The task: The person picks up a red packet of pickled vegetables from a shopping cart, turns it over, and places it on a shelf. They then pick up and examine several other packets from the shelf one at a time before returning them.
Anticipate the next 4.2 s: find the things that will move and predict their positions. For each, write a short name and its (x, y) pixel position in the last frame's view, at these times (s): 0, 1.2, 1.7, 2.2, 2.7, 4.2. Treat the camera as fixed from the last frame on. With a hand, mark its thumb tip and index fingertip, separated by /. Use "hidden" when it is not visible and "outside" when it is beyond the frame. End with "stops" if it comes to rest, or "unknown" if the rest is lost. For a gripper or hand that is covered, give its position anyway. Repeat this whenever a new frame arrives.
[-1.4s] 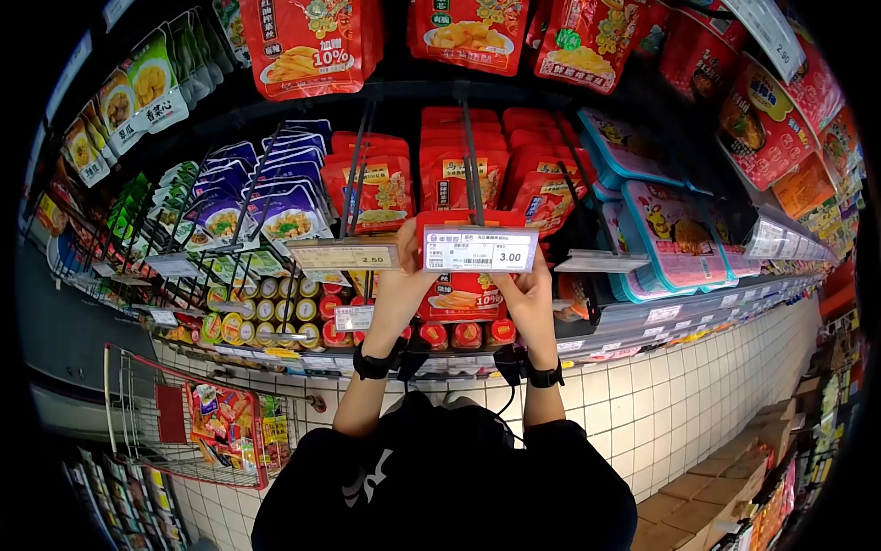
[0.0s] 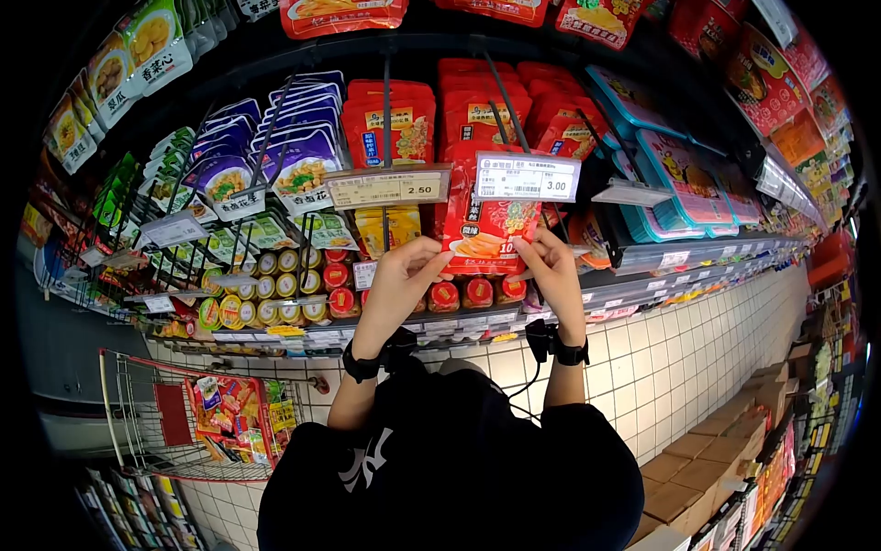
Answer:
red pickle packet with dark label and 10% mark: (489, 211) (486, 194) (486, 169) (489, 205) stops
left hand: (448, 253)/(450, 253) (451, 212)/(444, 216) (458, 191)/(440, 173) (410, 352)/(406, 327) (343, 495)/(336, 486) outside
right hand: (519, 236)/(513, 232) (512, 206)/(510, 208) (508, 180)/(506, 172) (527, 271)/(531, 244) (479, 372)/(490, 335) (270, 510)/(268, 500)

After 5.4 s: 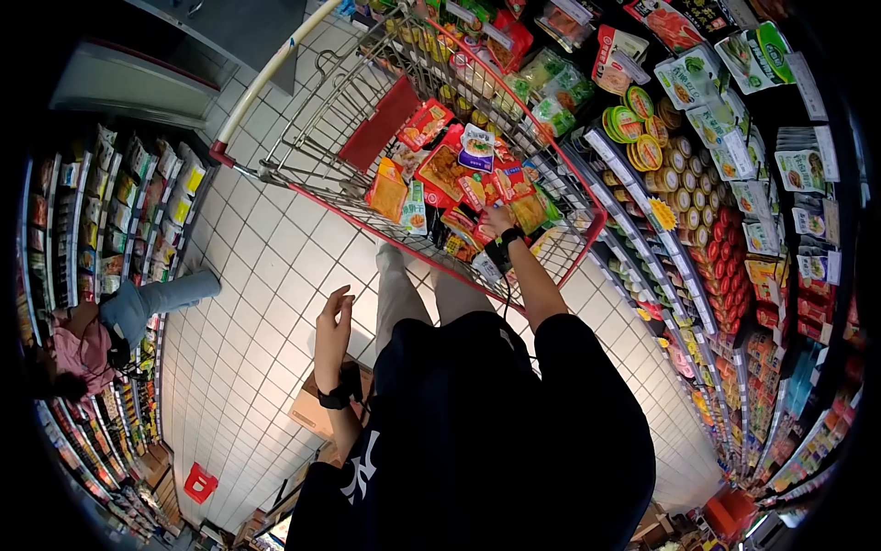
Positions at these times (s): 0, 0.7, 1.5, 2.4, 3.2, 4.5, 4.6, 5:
red pickle packet with green badge: (496, 189) (472, 175) (463, 143) (250, 83) (186, 126) (290, 183) (316, 220) (423, 396)
left hand: (349, 295)/(349, 284) (295, 199)/(300, 190) (300, 141)/(310, 133) (156, 171)/(176, 135) (128, 215)/(131, 191) (195, 278)/(192, 239) (213, 307)/(208, 270) (322, 432)/(333, 403)
right hand: (481, 200)/(484, 206) (478, 172)/(479, 184) (471, 159)/(475, 166) (235, 182)/(247, 178) (159, 241)/(176, 191) (254, 303)/(279, 258) (284, 341)/(309, 294) (419, 482)/(440, 455)

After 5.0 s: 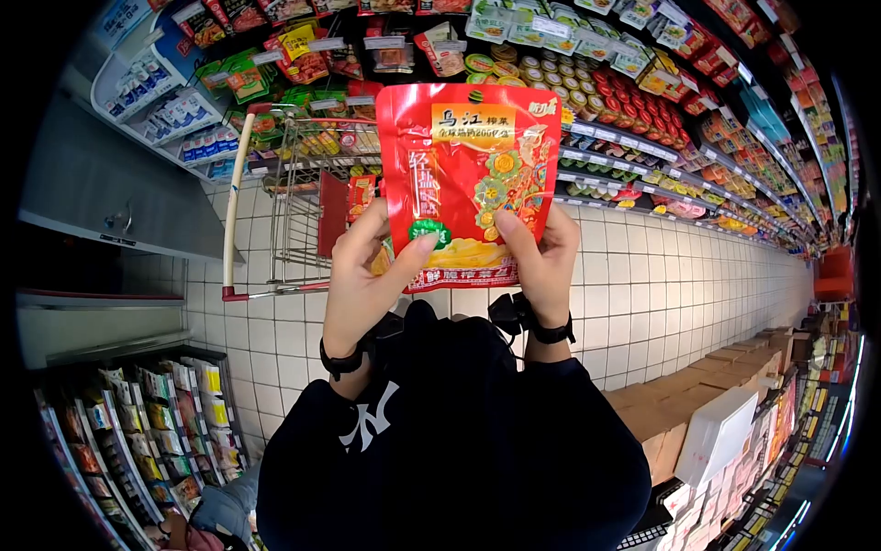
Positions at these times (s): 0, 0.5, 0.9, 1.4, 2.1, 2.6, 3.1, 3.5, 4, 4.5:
red pickle packet with green badge: (467, 187) (604, 257) (685, 321) (731, 343) (753, 283) (765, 224) (760, 200) (771, 195) (787, 210) (790, 206)
left hand: (431, 239)/(424, 211) (579, 280)/(577, 255) (651, 341)/(650, 335) (715, 353)/(709, 351) (742, 280)/(738, 281) (752, 217)/(749, 220) (750, 192)/(748, 196) (765, 192)/(762, 194) (784, 213)/(781, 209) (787, 214)/(783, 209)
right hand: (502, 213)/(497, 194) (608, 290)/(606, 268) (680, 347)/(680, 327) (720, 380)/(720, 359) (751, 310)/(748, 294) (766, 247)/(765, 236) (767, 220)/(762, 213) (778, 210)/(773, 206) (789, 228)/(784, 221) (792, 227)/(787, 220)

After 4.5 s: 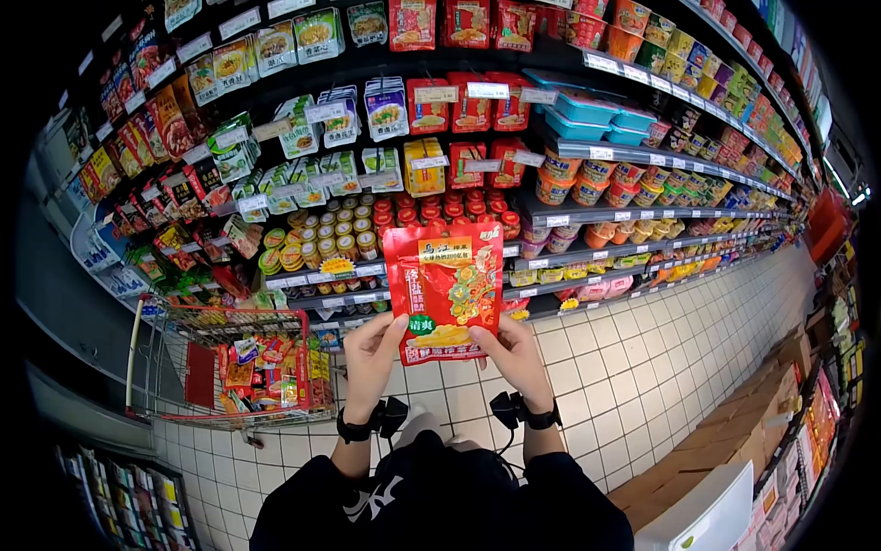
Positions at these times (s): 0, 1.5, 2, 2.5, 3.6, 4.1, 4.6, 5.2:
red pickle packet with green badge: (445, 292) (453, 117) (472, 86) (494, 59) (499, 55) stops
left hand: (403, 321)/(410, 313) (422, 145)/(428, 140) (444, 99)/(446, 97) (474, 33)/(477, 36) (486, 28)/(484, 31) (483, 28)/(482, 31) (487, 34)/(486, 39) (492, 34)/(490, 35)
right hand: (472, 331)/(464, 323) (472, 134)/(467, 134) (491, 97)/(485, 100) (513, 73)/(507, 74) (513, 45)/(506, 45) (513, 46)/(505, 44) (515, 54)/(510, 51) (516, 50)/(512, 49)

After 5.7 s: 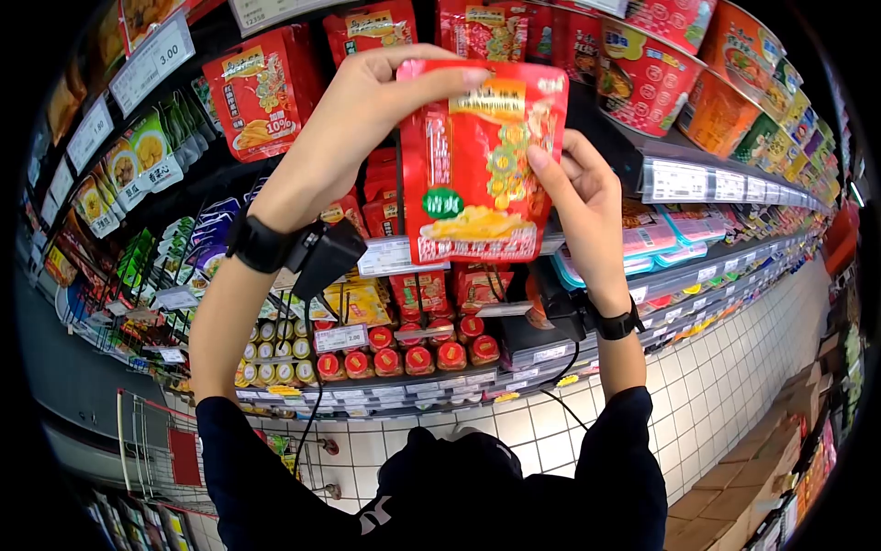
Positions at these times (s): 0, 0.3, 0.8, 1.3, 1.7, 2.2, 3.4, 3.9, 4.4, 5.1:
red pickle packet with green badge: (479, 163) (538, 120) (561, 90) (562, 84) (554, 86) (538, 77) (498, 82) stops
left hand: (475, 77)/(477, 78) (538, 23)/(534, 25) outside outside outside outside (459, 74)/(456, 72) (332, 435)/(347, 399) outside outside
right hand: (537, 152)/(525, 132) (572, 168)/(550, 147) (602, 150)/(569, 133) (612, 147)/(581, 131) (609, 141)/(570, 128) (571, 128)/(546, 123) (548, 243)/(530, 225) (552, 355)/(542, 333) (491, 493)/(480, 483) outside/(381, 548)

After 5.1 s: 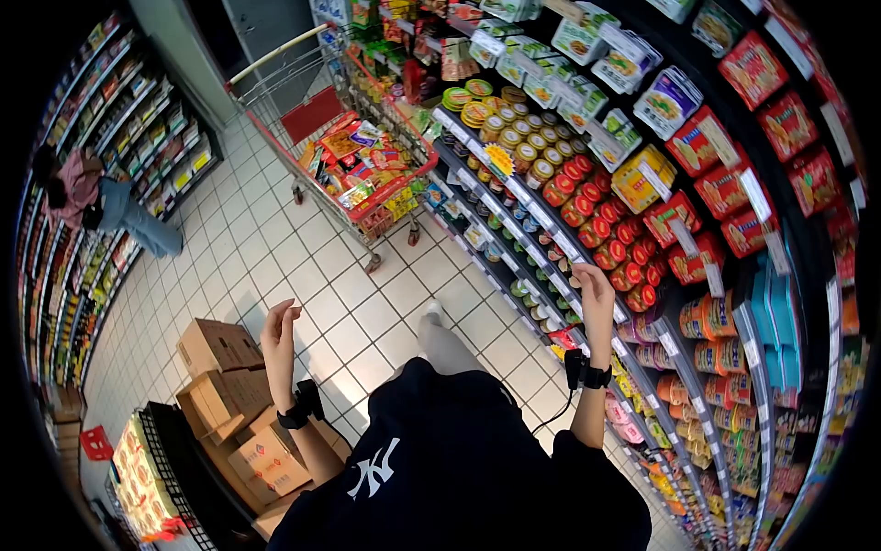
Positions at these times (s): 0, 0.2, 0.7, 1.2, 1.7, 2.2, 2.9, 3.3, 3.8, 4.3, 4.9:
red pickle packet with blue label: (352, 164) (352, 164) (352, 164) (352, 164) (352, 164) (352, 164) (352, 164) (360, 161) (349, 152) (340, 104) (296, 25)
left hand: (290, 308)/(295, 299) (279, 303)/(283, 295) (235, 216)/(240, 215) (243, 155)/(247, 158) (245, 108)/(249, 112) (263, 79)/(267, 82) (279, 89)/(281, 91) (280, 85)/(283, 87) (283, 82)/(286, 84) (285, 77)/(290, 77) (263, 24)/(269, 26)
right hand: (585, 269)/(576, 266) (540, 240)/(533, 236) (440, 149)/(440, 148) (407, 124)/(408, 124) (377, 112)/(379, 111) (352, 115)/(359, 118) (354, 134)/(360, 146) (363, 143)/(366, 156) (357, 137)/(359, 144) (340, 89)/(343, 90) (283, 10)/(288, 11)

